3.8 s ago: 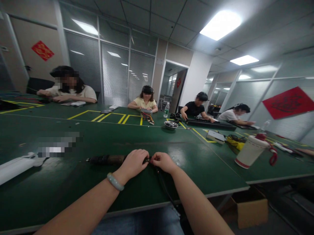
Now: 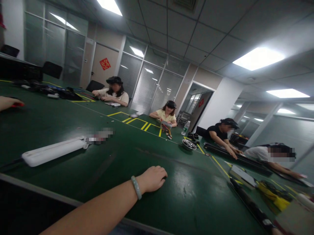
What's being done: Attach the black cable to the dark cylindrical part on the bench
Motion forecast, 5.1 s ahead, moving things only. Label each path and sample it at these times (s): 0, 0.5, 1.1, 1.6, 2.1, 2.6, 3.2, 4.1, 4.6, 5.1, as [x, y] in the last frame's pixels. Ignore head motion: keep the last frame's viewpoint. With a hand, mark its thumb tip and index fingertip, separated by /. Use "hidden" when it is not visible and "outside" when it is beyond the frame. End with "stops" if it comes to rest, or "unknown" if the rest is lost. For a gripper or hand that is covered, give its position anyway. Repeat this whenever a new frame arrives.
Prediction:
dark cylindrical electric screwdriver: hidden hidden [250, 203] [250, 210] [216, 207] [156, 173] [144, 159] [145, 160] stops
black cable: hidden hidden hidden hidden hidden hidden [181, 199] [174, 203] [177, 211] [176, 209]
left hand: [166, 181]/[168, 178] [166, 181]/[168, 178] [166, 179]/[169, 177] [166, 179]/[169, 178] [167, 173]/[173, 167] [169, 171]/[173, 165] [159, 173]/[166, 162] [163, 173]/[166, 171] [166, 174]/[167, 173] [167, 175]/[166, 174]

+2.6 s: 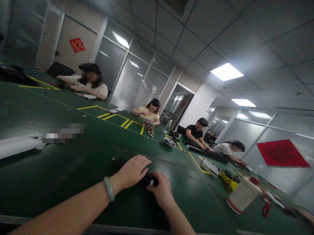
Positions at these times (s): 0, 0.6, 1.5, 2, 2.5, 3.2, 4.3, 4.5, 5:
dark cylindrical electric screwdriver: [134, 172] [121, 159] [123, 159] [126, 160] [125, 160] [124, 159] [119, 161] stops
black cable: hidden [158, 194] [151, 200] [154, 206] stops
left hand: [148, 169]/[153, 163] [138, 172]/[145, 160] [142, 171]/[145, 169] [145, 172]/[146, 171] [146, 173]/[145, 172] [145, 171]/[145, 168] [141, 172]/[143, 170] stops
right hand: [150, 186]/[151, 175] [150, 169]/[152, 159] [148, 170]/[148, 169] [150, 177]/[150, 176] [148, 176]/[149, 175] [148, 173]/[148, 173] [147, 174]/[148, 175] stops

